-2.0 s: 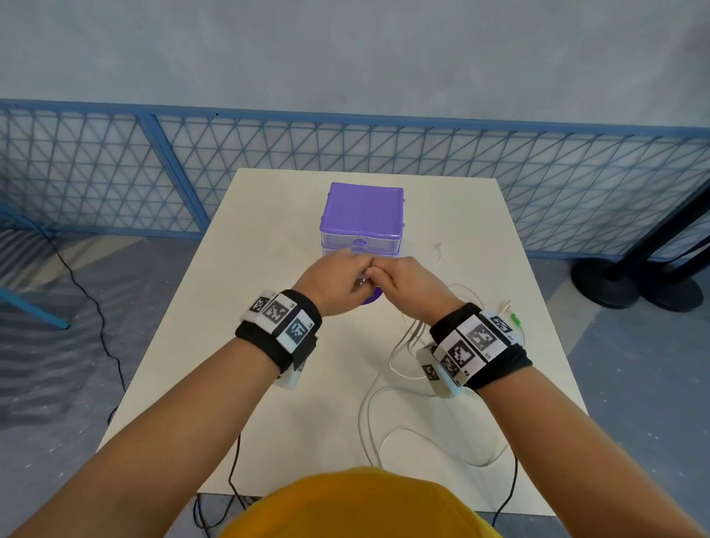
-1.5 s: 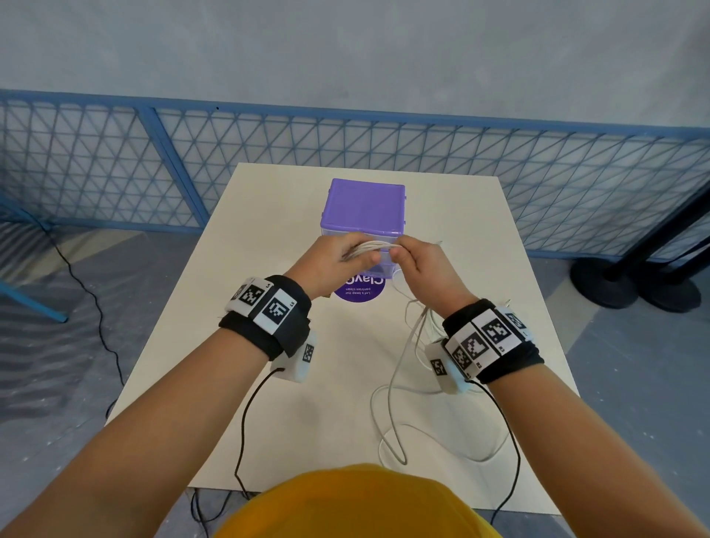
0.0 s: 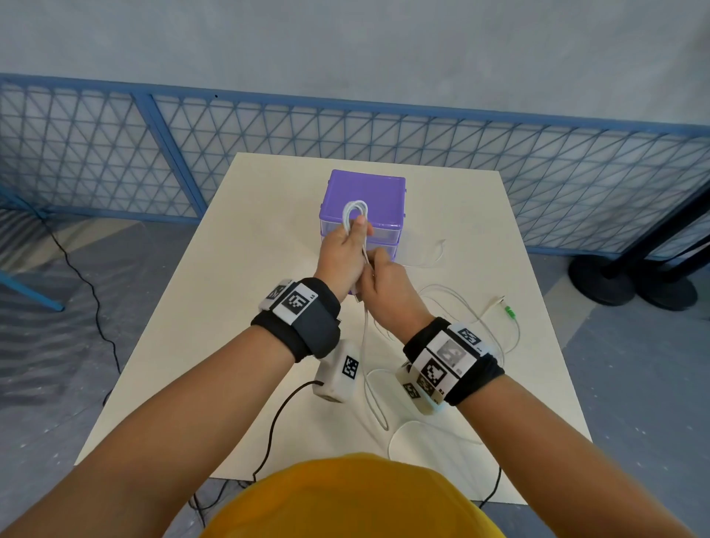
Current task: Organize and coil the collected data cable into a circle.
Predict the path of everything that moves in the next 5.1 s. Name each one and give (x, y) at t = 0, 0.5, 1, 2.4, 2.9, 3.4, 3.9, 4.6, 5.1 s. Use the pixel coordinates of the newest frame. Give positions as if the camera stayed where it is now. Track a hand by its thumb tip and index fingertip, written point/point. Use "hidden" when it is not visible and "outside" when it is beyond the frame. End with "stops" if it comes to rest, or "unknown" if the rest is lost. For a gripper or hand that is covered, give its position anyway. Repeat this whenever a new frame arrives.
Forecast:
bunch of white data cables: (363, 266) (365, 257) (402, 282) (365, 235) (386, 222) (398, 286) (392, 268) (383, 259) (381, 262)
left hand: (361, 213)/(378, 234) (353, 205)/(368, 241) (380, 230)/(377, 254) (380, 212)/(380, 234) (362, 192)/(386, 226) (378, 210)/(400, 230) (376, 212)/(401, 223) (382, 215)/(389, 241) (392, 235)/(397, 263)
right hand: (362, 261)/(361, 265) (362, 262)/(361, 254) (387, 224)/(382, 243) (371, 244)/(361, 237) (389, 225)/(384, 214) (395, 210)/(392, 222) (414, 200)/(399, 217) (392, 212)/(377, 221) (390, 209)/(372, 225)

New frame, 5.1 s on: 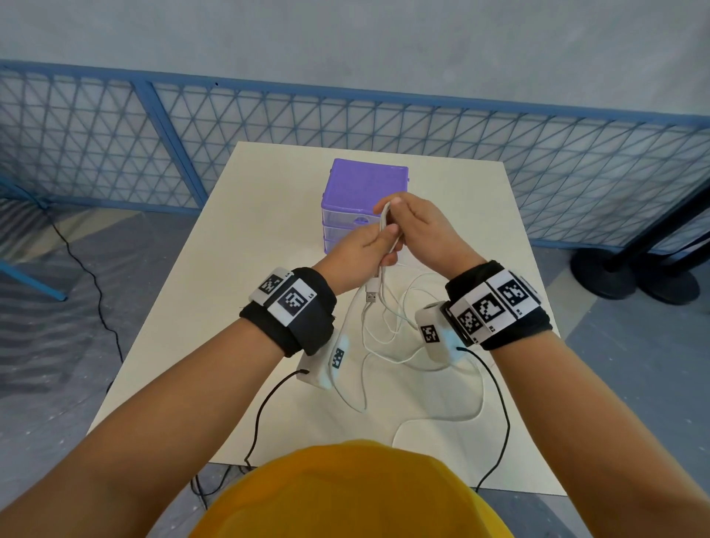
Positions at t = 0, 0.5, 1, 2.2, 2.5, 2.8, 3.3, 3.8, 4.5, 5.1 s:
bunch of white data cables: (384, 250) (387, 238) (352, 238) (352, 222) (350, 224) (347, 237) (363, 239) (367, 238) (374, 233) (379, 234)
left hand: (395, 222)/(399, 251) (396, 223)/(404, 250) (330, 187)/(345, 205) (323, 187)/(339, 192) (328, 177)/(342, 187) (321, 178)/(332, 198) (370, 209)/(385, 238) (383, 242)/(380, 259) (395, 253)/(394, 264) (398, 254)/(405, 257)
right hand: (393, 196)/(375, 212) (393, 204)/(379, 211) (353, 256)/(354, 275) (388, 223)/(381, 243) (381, 224)/(384, 248) (384, 247)/(380, 259) (373, 207)/(365, 221) (382, 211)/(373, 218) (391, 216)/(377, 222) (389, 209)/(373, 212)

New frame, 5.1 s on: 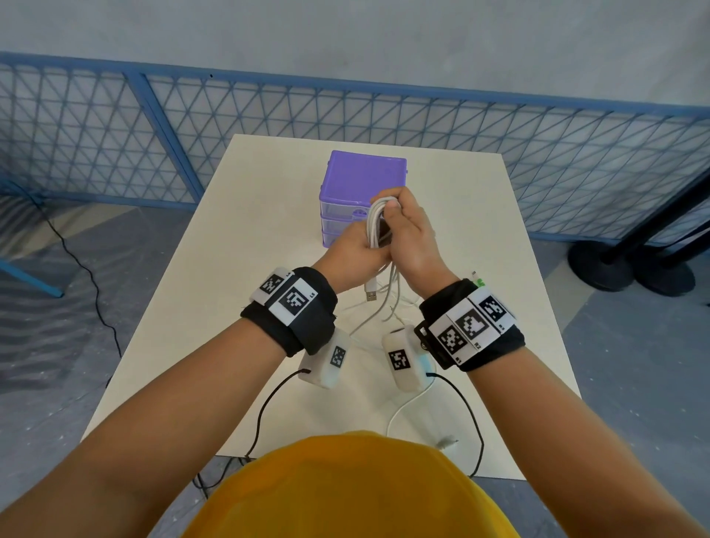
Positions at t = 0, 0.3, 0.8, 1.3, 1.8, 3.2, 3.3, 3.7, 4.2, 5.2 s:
bunch of white data cables: (378, 225) (357, 201) (337, 211) (334, 215) (359, 260) (366, 242) (365, 244) (364, 243) (341, 225) (340, 232)
left hand: (397, 245)/(404, 247) (381, 202)/(389, 219) (349, 194)/(356, 209) (351, 209)/(345, 234) (368, 205)/(383, 265) (386, 263)/(387, 260) (389, 268)/(389, 263) (385, 266)/(397, 251) (359, 218)/(366, 224) (355, 227)/(343, 254)
right hand: (388, 199)/(372, 203) (376, 227)/(355, 231) (365, 253)/(359, 268) (369, 256)/(371, 261) (372, 225)/(375, 215) (375, 225)/(364, 214) (372, 227)/(359, 221) (369, 225)/(361, 216) (361, 250)/(355, 279) (365, 263)/(363, 262)

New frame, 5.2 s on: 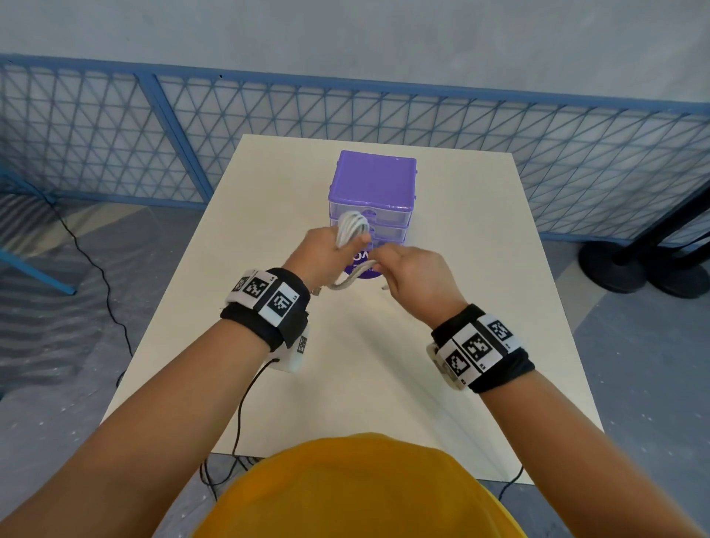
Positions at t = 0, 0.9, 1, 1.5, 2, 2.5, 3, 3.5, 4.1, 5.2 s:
bunch of white data cables: (351, 233) (367, 275) (369, 272) (375, 254) (380, 242) (369, 225) (360, 222) (345, 217) (331, 208) (350, 228)
left hand: (365, 228)/(352, 255) (395, 264)/(390, 284) (395, 259)/(389, 282) (400, 234)/(396, 266) (411, 223)/(409, 250) (399, 210)/(397, 223) (390, 218)/(388, 222) (361, 199)/(364, 203) (347, 194)/(349, 200) (356, 200)/(373, 211)
right hand: (375, 264)/(373, 263) (383, 243)/(373, 236) (386, 240)/(377, 235) (409, 219)/(407, 230) (410, 214)/(407, 227) (397, 226)/(391, 208) (387, 241)/(379, 221) (361, 283)/(352, 277) (387, 261)/(377, 271) (402, 256)/(386, 255)

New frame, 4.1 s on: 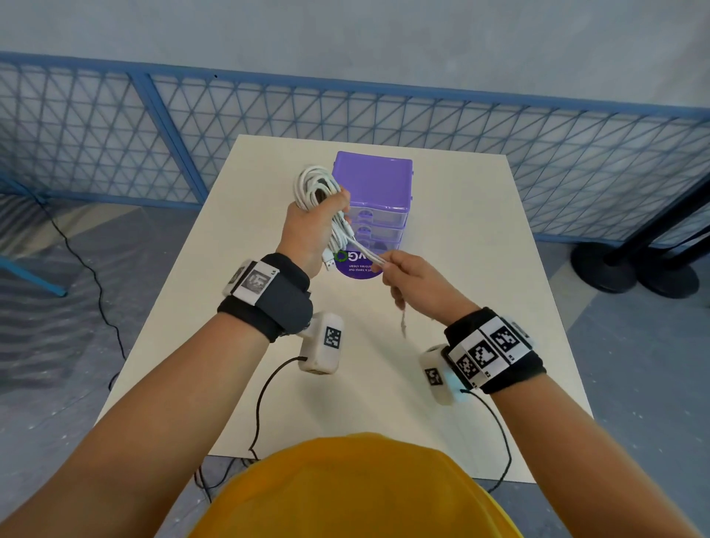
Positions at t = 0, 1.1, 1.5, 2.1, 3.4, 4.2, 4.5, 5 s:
bunch of white data cables: (328, 209) (347, 228) (347, 225) (352, 229) (357, 222) (362, 221) (358, 225) (364, 260)
left hand: (345, 195)/(347, 200) (354, 201)/(371, 211) (360, 210)/(370, 210) (358, 204)/(377, 211) (378, 224)/(380, 217) (381, 257)/(392, 242) (375, 252)/(379, 241) (394, 280)/(395, 264)
right hand: (385, 262)/(375, 272) (399, 257)/(383, 256) (369, 265)/(358, 264) (401, 233)/(387, 230) (385, 216)/(380, 229) (373, 229)/(366, 235) (374, 239)/(368, 254) (375, 242)/(366, 214)

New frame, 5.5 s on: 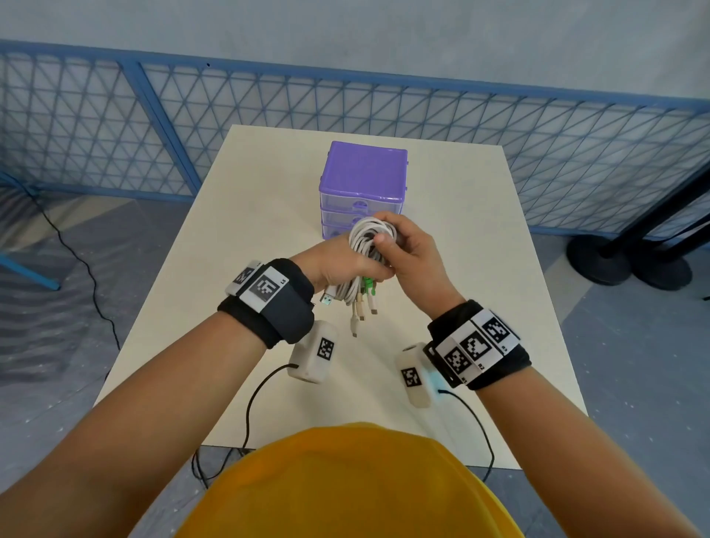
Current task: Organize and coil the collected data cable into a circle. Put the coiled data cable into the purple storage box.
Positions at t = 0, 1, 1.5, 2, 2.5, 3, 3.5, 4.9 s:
bunch of white data cables: (365, 253) (353, 237) (347, 243) (349, 247) (361, 246) (370, 257) (352, 319) (333, 263)
left hand: (390, 275)/(389, 268) (383, 248)/(385, 241) (371, 239)/(377, 240) (373, 234)/(376, 250) (390, 242)/(392, 241) (403, 268)/(403, 253) (377, 337)/(383, 327) (354, 274)/(348, 272)
right hand: (374, 231)/(368, 218) (351, 291)/(348, 276) (340, 306)/(338, 283) (342, 308)/(341, 283) (357, 284)/(354, 257) (368, 288)/(363, 264) (370, 313)/(366, 298) (372, 246)/(372, 219)

